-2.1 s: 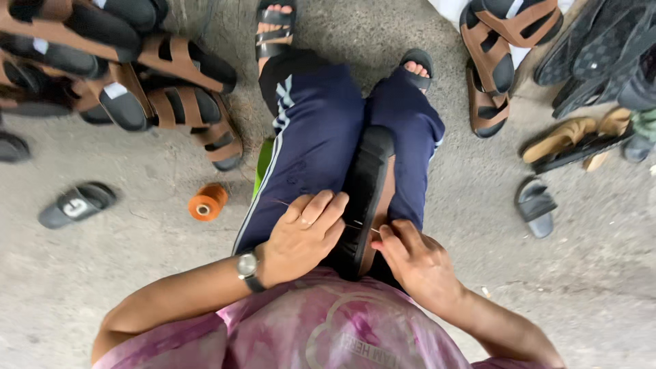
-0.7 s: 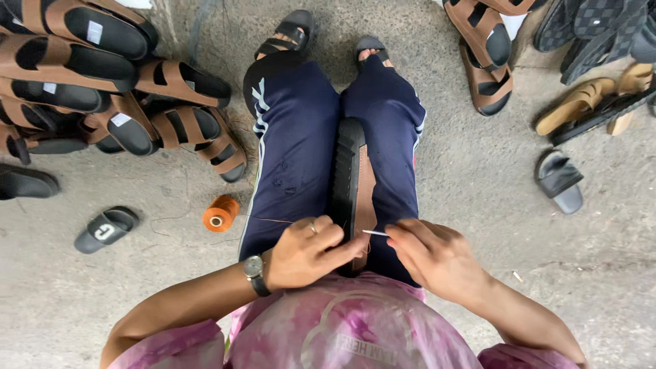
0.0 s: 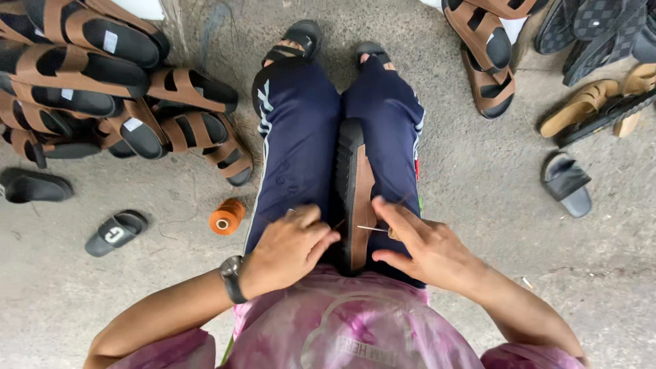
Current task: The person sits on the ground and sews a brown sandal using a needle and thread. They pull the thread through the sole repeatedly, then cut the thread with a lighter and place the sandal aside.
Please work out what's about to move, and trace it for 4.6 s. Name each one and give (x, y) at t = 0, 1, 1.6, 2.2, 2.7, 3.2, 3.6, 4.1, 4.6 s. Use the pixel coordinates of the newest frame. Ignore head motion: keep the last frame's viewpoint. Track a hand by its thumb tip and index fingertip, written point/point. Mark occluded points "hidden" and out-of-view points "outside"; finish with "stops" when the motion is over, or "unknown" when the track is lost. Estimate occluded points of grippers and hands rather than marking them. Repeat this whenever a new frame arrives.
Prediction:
sewing needle (awl): (374, 229) hidden (360, 214) (386, 223) (378, 218) (371, 212) (365, 207) stops
orange thread strand: (339, 223) (282, 179) (333, 221) (273, 215) (392, 209) (337, 172) (339, 198) (286, 170) (251, 216)
left hand: (337, 233)/(324, 233) (349, 227)/(345, 182) (336, 224)/(320, 224) (356, 228)/(370, 216) (358, 249)/(345, 216) (344, 140)/(347, 174) (328, 183)/(329, 151) (353, 221)/(349, 176) (327, 218)/(336, 212)
right hand: (379, 254)/(380, 204) (393, 222)/(364, 206) (364, 227)/(362, 210) (423, 234)/(395, 218) (583, 172)/(589, 167) (382, 232)/(370, 227) (394, 213)/(369, 200) (394, 218)/(368, 202) (368, 224)/(371, 206)

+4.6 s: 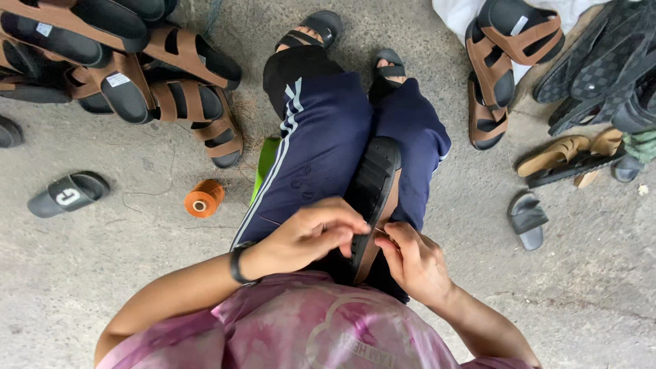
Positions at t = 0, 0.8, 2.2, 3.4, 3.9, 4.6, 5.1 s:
brown sandal with black sole: (373, 205) (376, 205) (383, 207) (377, 206) (406, 205) (396, 206) (388, 208)
sewing needle (awl): (377, 230) hidden hidden (638, 202) hidden hidden hidden
orange thread strand: (271, 220) (413, 234) (318, 166) (415, 229) (393, 198) (319, 166) (309, 169)
left hand: (350, 235)/(361, 231) (373, 258)/(365, 248) (377, 234)/(382, 185) (377, 255)/(366, 237) (408, 163)/(398, 197) (376, 225)/(384, 186) (377, 234)/(384, 178)
right hand: (380, 243)/(387, 226) (566, 239)/(574, 236) (393, 230)/(384, 213) (599, 227)/(589, 225) (404, 242)/(396, 235) (425, 228)/(397, 210) (401, 228)/(391, 213)

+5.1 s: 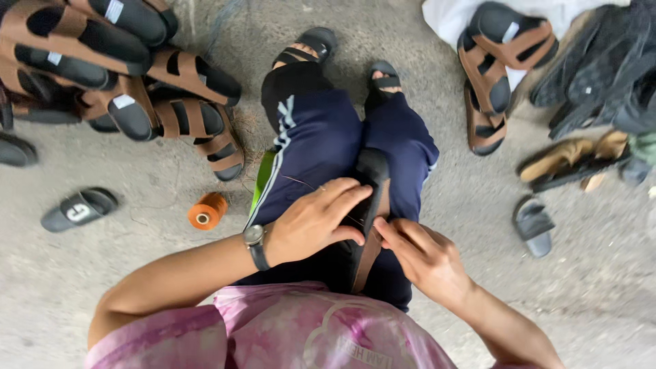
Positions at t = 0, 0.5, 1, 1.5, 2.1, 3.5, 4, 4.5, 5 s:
sewing needle (awl): hidden (359, 217) (368, 224) (385, 242) (385, 245) (370, 216) (359, 211) (372, 213) (388, 239)
orange thread strand: (295, 180) (292, 175) (350, 219) (293, 208) (361, 226) (297, 180) (288, 180) (274, 205) (292, 200)
left hand: (364, 243)/(369, 187) (359, 243)/(364, 186) (345, 228)/(350, 222) (372, 246)/(375, 242) (364, 236)/(347, 237) (367, 229)/(363, 187) (359, 234)/(366, 183) (354, 218)/(358, 213) (374, 229)/(371, 236)
right hand: (388, 236)/(377, 221) (385, 229)/(370, 219) (377, 236)/(378, 222) (411, 250)/(395, 243) (389, 261)/(395, 219) (388, 230)/(380, 212) (383, 224)/(371, 210) (384, 231)/(386, 212) (413, 243)/(392, 236)

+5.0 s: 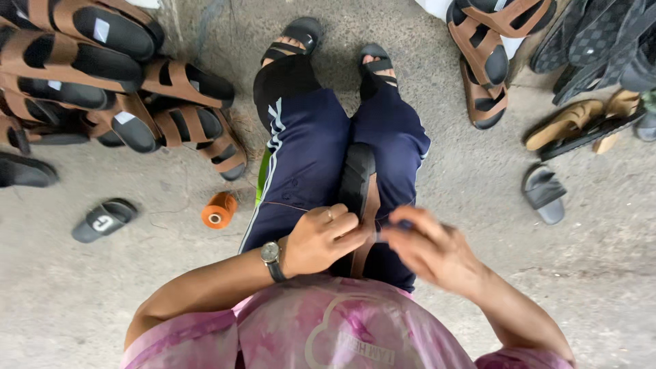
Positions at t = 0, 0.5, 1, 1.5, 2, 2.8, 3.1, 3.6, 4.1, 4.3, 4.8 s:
brown sandal with black sole: (361, 208) (344, 222) (353, 207) (355, 206) (355, 206) (360, 193) (356, 193) (358, 188) (361, 197) (365, 190) (365, 190)
sewing needle (awl): (378, 236) (376, 232) (374, 228) (372, 225) (365, 203) (366, 198) (358, 195) (375, 204) (387, 207) (377, 213) (368, 197)
orange thread strand: (285, 206) (386, 229) (389, 212) (367, 213) (324, 164) (352, 198) (265, 202) (285, 191) (386, 196) (374, 189) (337, 170)
left hand: (363, 228)/(363, 234) (337, 238)/(328, 240) (348, 235)/(339, 231) (340, 193)/(359, 214) (307, 113)/(301, 106) (351, 211)/(334, 196) (345, 202)/(344, 192) (358, 218)/(363, 218) (357, 209)/(338, 207) (361, 174)/(375, 193) (317, 134)/(325, 113)
right hand: (402, 237)/(382, 232) (489, 230)/(487, 225) (503, 235)/(502, 223) (382, 238)/(375, 227) (387, 208)/(368, 194) (374, 211)/(380, 199) (371, 209)/(369, 193) (400, 219)/(383, 209) (405, 219)/(402, 171) (390, 227)/(383, 217) (394, 202)/(371, 187)

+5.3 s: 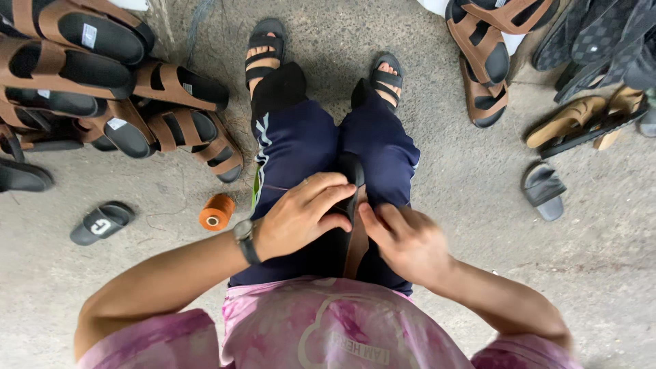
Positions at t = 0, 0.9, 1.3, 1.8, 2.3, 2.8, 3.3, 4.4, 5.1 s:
brown sandal with black sole: (355, 217) (353, 204) (356, 214) (362, 215) (362, 215) (356, 212) (351, 211) (370, 217) (361, 211)
sewing needle (awl): (372, 218) (388, 218) (382, 221) (374, 225) (365, 206) (347, 202) (352, 204) (380, 217) (365, 197)
orange thread strand: (277, 188) (276, 209) (401, 217) (374, 209) (342, 200) (280, 178) (345, 214) hidden (287, 162)
left hand: (353, 226)/(353, 191) (364, 223)/(373, 212) (352, 246)/(351, 240) (359, 171)/(374, 197) (327, 176)/(329, 152) (354, 213)/(350, 184) (345, 222)/(338, 201) (356, 197)/(367, 218) (350, 210)/(350, 173)
right hand: (383, 226)/(363, 210) (429, 232)/(399, 221) (490, 193)/(491, 178) (388, 235)/(378, 228) (395, 210)/(366, 198) (374, 212)/(361, 198) (375, 219)/(365, 202) (394, 227)/(382, 213) (399, 199)/(369, 191)

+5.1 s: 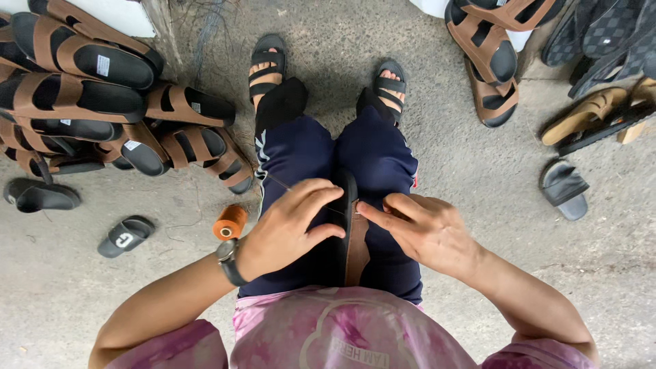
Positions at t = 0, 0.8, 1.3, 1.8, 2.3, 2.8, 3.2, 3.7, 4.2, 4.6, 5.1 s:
brown sandal with black sole: (352, 228) (352, 226) (343, 229) (348, 226) (348, 232) (348, 232) (348, 229) (342, 227) (342, 228) (340, 231) (343, 242)
sewing needle (awl): (358, 212) (348, 210) (347, 217) (372, 239) (369, 234) (363, 211) (360, 211) (357, 210) (371, 226) (383, 239) (399, 257)
orange thread strand: (279, 181) (276, 185) (341, 220) (278, 221) (395, 183) (310, 184) (274, 182) (325, 195) (376, 209) (374, 216) (366, 222)
left hand: (343, 226)/(341, 190) (351, 229)/(338, 201) (345, 230)/(335, 215) (350, 247)/(348, 247) (336, 220)/(340, 234) (273, 124)/(268, 135) (347, 224)/(343, 190) (335, 242)/(318, 243) (355, 232)/(346, 206) (354, 237)/(347, 198) (325, 215)/(331, 196)
right hand: (392, 213)/(362, 206) (371, 221)/(360, 208) (384, 229)/(361, 214) (410, 225)/(398, 215) (377, 236)/(369, 207) (379, 220)/(361, 200) (395, 210)/(359, 202) (371, 220)/(363, 203) (431, 214)/(386, 202) (383, 267)/(357, 256) (400, 260)/(392, 263)

